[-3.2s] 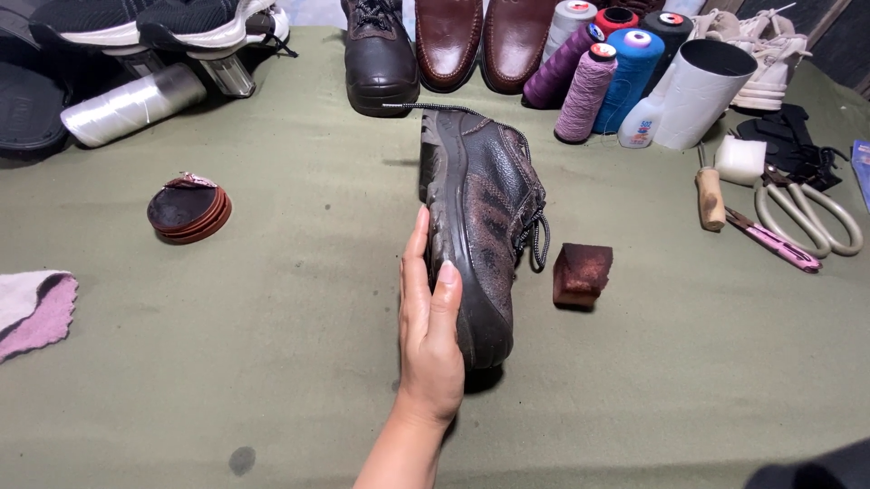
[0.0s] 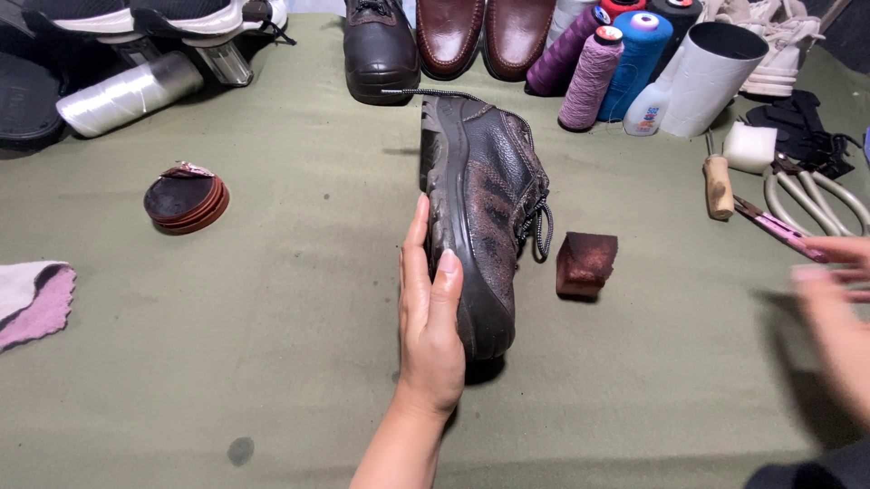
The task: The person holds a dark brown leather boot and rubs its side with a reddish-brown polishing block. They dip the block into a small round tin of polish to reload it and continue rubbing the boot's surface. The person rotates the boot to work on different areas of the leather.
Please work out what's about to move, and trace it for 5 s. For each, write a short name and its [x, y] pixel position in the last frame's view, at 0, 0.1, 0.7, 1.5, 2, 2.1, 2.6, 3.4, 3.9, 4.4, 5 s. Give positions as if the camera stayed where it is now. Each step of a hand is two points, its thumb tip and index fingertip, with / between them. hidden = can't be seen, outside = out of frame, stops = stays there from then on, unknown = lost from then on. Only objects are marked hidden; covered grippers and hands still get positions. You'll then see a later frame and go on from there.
reddish-brown polishing block: [586, 265] [586, 265] [561, 227] [531, 252] [529, 257] [528, 257] [530, 258] [543, 264] stops
left hand: [444, 261]/[424, 205] [442, 261]/[422, 206] [445, 262]/[424, 208] [454, 265]/[426, 210] [474, 270]/[428, 210] stops
right hand: [755, 274]/[753, 245] [676, 280]/[680, 246] [539, 248]/[593, 193] [506, 280]/[553, 213] [498, 278]/[552, 216] [498, 278]/[553, 215] [501, 279]/[554, 215] [510, 288]/[580, 223] [512, 289]/[572, 230] [513, 290]/[567, 233] [514, 291]/[565, 236]

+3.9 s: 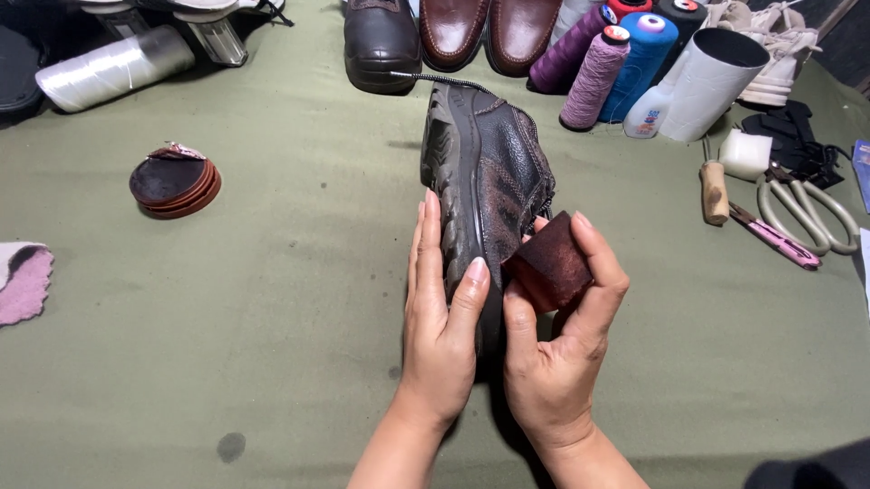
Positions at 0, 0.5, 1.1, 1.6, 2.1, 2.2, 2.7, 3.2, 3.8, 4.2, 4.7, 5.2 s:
reddish-brown polishing block: [551, 264] [549, 266] [549, 267] [550, 268] [550, 267] [550, 270] [566, 285] [558, 278] stops
right hand: [517, 285]/[580, 228] [518, 286]/[575, 230] [518, 287]/[573, 233] [518, 289]/[572, 235] [517, 286]/[571, 235] [520, 289]/[571, 238] [548, 308]/[567, 254] [545, 298]/[567, 257] [543, 299]/[559, 259] [550, 279]/[565, 252] [542, 278]/[563, 267] [543, 280]/[561, 268]

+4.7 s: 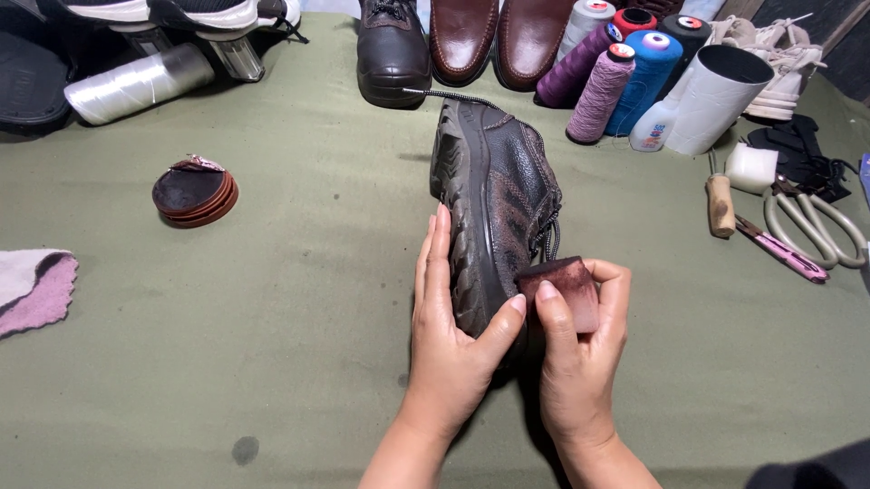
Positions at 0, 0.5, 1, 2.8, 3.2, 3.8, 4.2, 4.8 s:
reddish-brown polishing block: [560, 293] [560, 294] [561, 294] [840, 289] [548, 289] [554, 288] stops
left hand: [517, 300]/[442, 214] [517, 301]/[442, 215] [517, 300]/[442, 216] [514, 299]/[445, 215] [513, 302]/[443, 217] [495, 286]/[445, 217] [513, 292]/[445, 217] [510, 292]/[445, 217]
right hand: [548, 289]/[569, 278] [550, 290]/[567, 279] [551, 289]/[569, 280] [804, 271]/[828, 259] [535, 283]/[545, 258] [542, 280]/[550, 253] stops

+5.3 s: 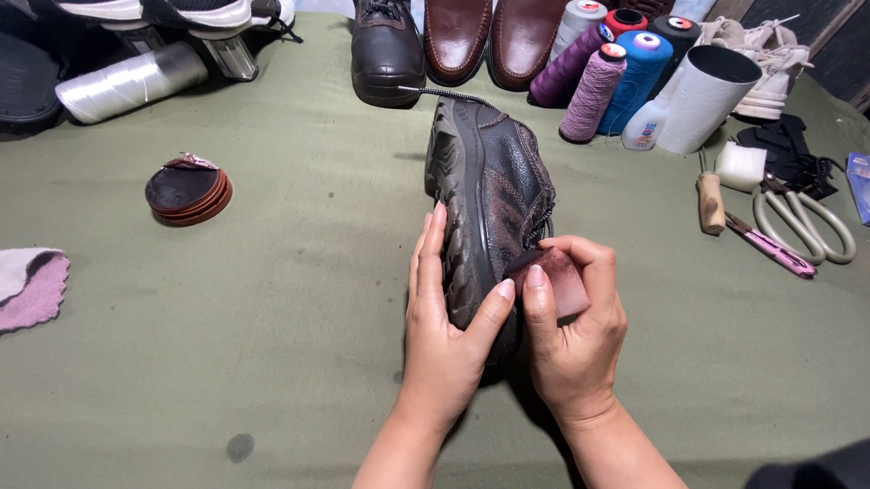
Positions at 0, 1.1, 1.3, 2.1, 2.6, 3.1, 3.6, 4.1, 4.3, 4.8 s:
dark brown leather boot: [487, 217] [488, 218] [487, 217] [487, 216] [488, 217] [487, 217] [487, 218] [487, 217] [484, 217] [483, 187]
reddish-brown polishing block: [551, 281] [551, 282] [551, 282] [552, 281] [548, 282] [549, 282] [549, 283] [551, 283] [549, 281] [517, 238]
left hand: [506, 287]/[440, 213] [505, 287]/[440, 214] [507, 287]/[441, 214] [504, 286]/[438, 214] [501, 282]/[434, 217] [502, 284]/[435, 218] [503, 285]/[436, 218] [505, 286]/[435, 226] [511, 286]/[431, 227] [478, 241]/[426, 195]
right hand: [539, 272]/[548, 250] [541, 273]/[548, 250] [540, 272]/[548, 250] [540, 274]/[555, 245] [529, 281]/[545, 246] [529, 281]/[545, 248] [531, 279]/[545, 247] [532, 279]/[545, 250] [533, 278]/[543, 249] [499, 238]/[520, 210]

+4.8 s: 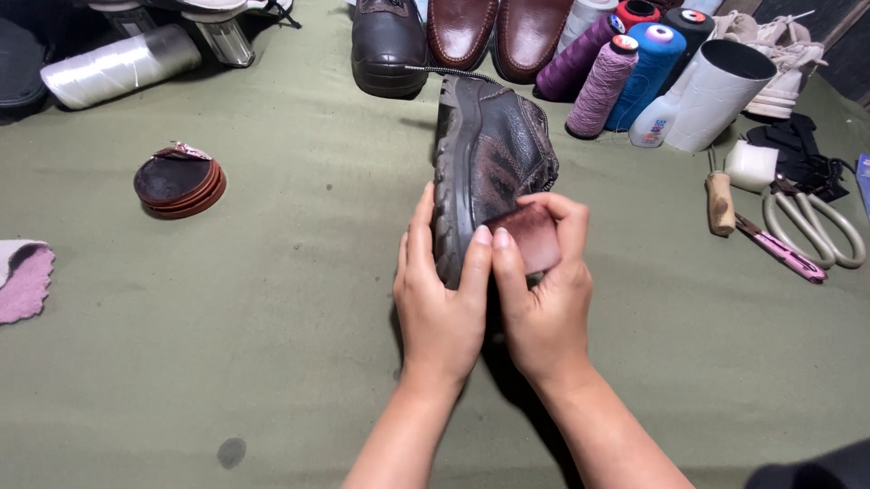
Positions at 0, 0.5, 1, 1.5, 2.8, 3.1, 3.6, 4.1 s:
reddish-brown polishing block: [525, 238] [538, 254] [539, 257] [539, 258] [550, 240] [564, 239] [536, 242] [537, 243]
right hand: [506, 238]/[528, 208] [515, 249]/[543, 219] [517, 252]/[545, 223] [518, 254]/[546, 223] [532, 243]/[583, 223] [551, 259]/[587, 213] [519, 243]/[561, 208] [523, 262]/[553, 202]

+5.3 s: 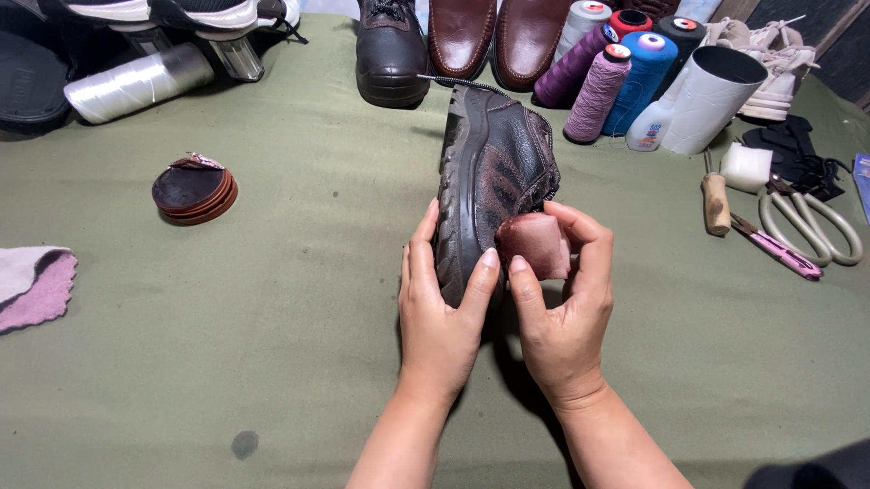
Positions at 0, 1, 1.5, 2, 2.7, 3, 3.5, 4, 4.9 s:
left hand: [495, 257]/[434, 202] [499, 259]/[439, 204] [496, 261]/[444, 209] [494, 262]/[443, 210] [475, 259]/[440, 209] [482, 254]/[441, 206] stops
right hand: [519, 259]/[557, 207] [539, 249]/[575, 206] unknown

